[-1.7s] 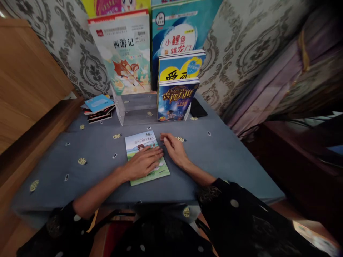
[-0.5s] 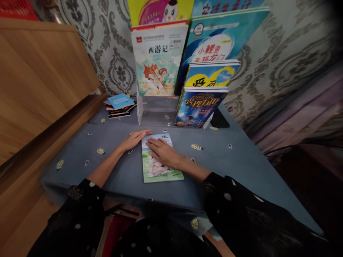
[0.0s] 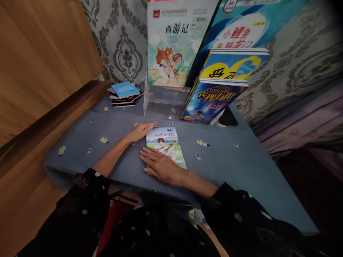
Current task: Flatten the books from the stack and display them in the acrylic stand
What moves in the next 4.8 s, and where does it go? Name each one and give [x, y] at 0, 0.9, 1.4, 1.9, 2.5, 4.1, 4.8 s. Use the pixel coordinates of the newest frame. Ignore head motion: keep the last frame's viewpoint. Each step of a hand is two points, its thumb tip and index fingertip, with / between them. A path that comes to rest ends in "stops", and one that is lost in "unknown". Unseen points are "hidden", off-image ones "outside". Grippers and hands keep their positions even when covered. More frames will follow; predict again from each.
green book with boy playing guitar on cover: [165, 151] [165, 151] [165, 151] [165, 151] [164, 138] [163, 76] [165, 77]
left hand: [154, 125]/[159, 124] [159, 139]/[160, 130] [149, 129]/[148, 123] [148, 128]/[146, 127] [154, 117]/[158, 120] unknown
right hand: [144, 170]/[137, 158] [170, 164]/[168, 147] [166, 146]/[166, 134] [171, 144]/[170, 133] [180, 133]/[174, 127] [182, 78]/[177, 73] [179, 81]/[183, 63]

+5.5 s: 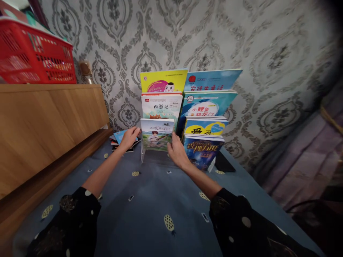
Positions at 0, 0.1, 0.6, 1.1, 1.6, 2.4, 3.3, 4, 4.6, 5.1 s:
light blue book with girl in straw hat on cover: [120, 136] [120, 136] [120, 136] [123, 136] [116, 168] [120, 187] [142, 208] stops
left hand: [139, 128]/[140, 134] [135, 130]/[137, 135] [121, 148]/[121, 143] [120, 146]/[123, 143] [99, 192]/[114, 182] [119, 174]/[119, 166] [154, 191]/[153, 177] [158, 203]/[160, 188] outside/[170, 233] [157, 207]/[160, 190]
right hand: [169, 142]/[169, 129] [168, 143]/[169, 131] [166, 151]/[168, 137] [154, 194]/[149, 180] [153, 194]/[148, 183] [153, 193]/[147, 183] [159, 191]/[153, 178] [161, 187]/[156, 176] [158, 190]/[151, 182] [159, 188]/[154, 178]

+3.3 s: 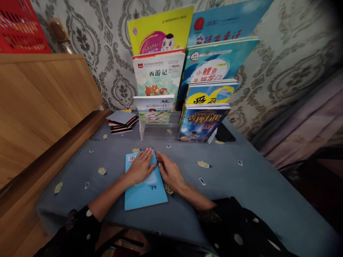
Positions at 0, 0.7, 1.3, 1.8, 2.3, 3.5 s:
left hand: [155, 164]/[154, 152] [159, 174]/[161, 161] [166, 218]/[171, 196] [158, 177]/[161, 163] [136, 163]/[135, 152] [167, 238]/[168, 207]
right hand: [160, 164]/[154, 152] [162, 160]/[157, 150] [159, 163]/[152, 157] [160, 161]/[154, 153] [152, 172]/[147, 160] [133, 200]/[123, 194]

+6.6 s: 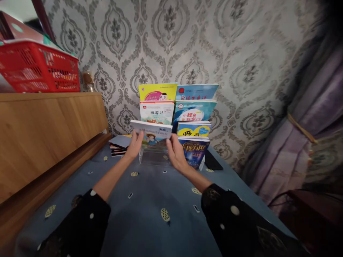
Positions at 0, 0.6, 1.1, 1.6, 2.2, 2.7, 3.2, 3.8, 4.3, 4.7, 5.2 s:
plain gray-blue notebook: [121, 141] [121, 141] [121, 141] [121, 141] [121, 141] [121, 141] [121, 141] [123, 140] [124, 141] [124, 141] [122, 158]
left hand: [141, 131]/[138, 125] [144, 129]/[143, 126] [142, 131]/[143, 131] [143, 130]/[144, 132] [142, 130]/[143, 132] [141, 133]/[143, 133] [128, 146]/[128, 144] [127, 148]/[126, 145] [125, 151]/[125, 148] [125, 152]/[124, 148] [110, 173]/[117, 171]
right hand: [167, 140]/[164, 140] [164, 135]/[162, 136] [164, 143]/[163, 134] [164, 142]/[162, 137] [165, 143]/[162, 137] [164, 145]/[163, 137] [162, 160]/[163, 148] [155, 183]/[151, 175] [155, 183]/[150, 176] stops

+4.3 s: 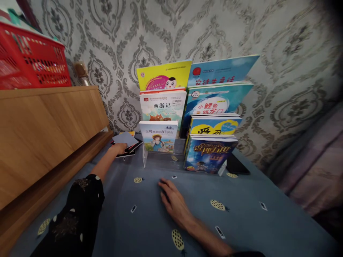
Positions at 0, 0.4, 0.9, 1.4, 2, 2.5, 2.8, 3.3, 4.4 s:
plain gray-blue notebook: [125, 140] [125, 140] [122, 162] [117, 193] [121, 198] [122, 196] [138, 210] [156, 226] [154, 227]
left hand: [127, 151]/[127, 148] [127, 152]/[125, 147] [110, 180]/[118, 176] [108, 187]/[110, 177] [143, 203]/[140, 185] [122, 178]/[119, 169] [139, 188]/[135, 177] [138, 199]/[140, 188] [168, 200]/[174, 190]
right hand: [162, 193]/[156, 184] [162, 193]/[156, 184] [162, 193]/[155, 185] [162, 194]/[155, 187] [172, 204]/[164, 197] [173, 206]/[164, 198] [173, 206]/[164, 199] [174, 206]/[166, 203] [180, 197]/[172, 185]

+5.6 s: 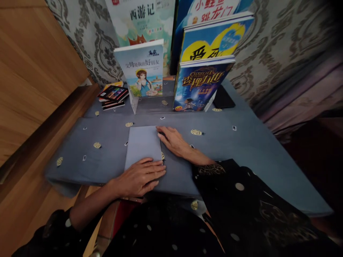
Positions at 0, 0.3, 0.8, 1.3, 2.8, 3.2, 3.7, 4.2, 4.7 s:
plain gray-blue notebook: [144, 153] [144, 153] [144, 153] [144, 153] [144, 153] [144, 153] [144, 153] [147, 163] [158, 145]
left hand: [157, 181]/[170, 172] [152, 171]/[163, 162] [130, 135]/[135, 128] [123, 159]/[132, 151] [139, 184]/[148, 173] [156, 146]/[162, 139] [140, 135]/[145, 129] [134, 147]/[139, 138] [134, 151]/[147, 151]
right hand: [159, 135]/[154, 129] [159, 136]/[154, 131] [159, 138]/[154, 132] [158, 138]/[154, 132] [159, 190]/[152, 171] [162, 188]/[152, 171] [164, 187]/[153, 169] [171, 189]/[154, 177] [170, 153]/[165, 147]

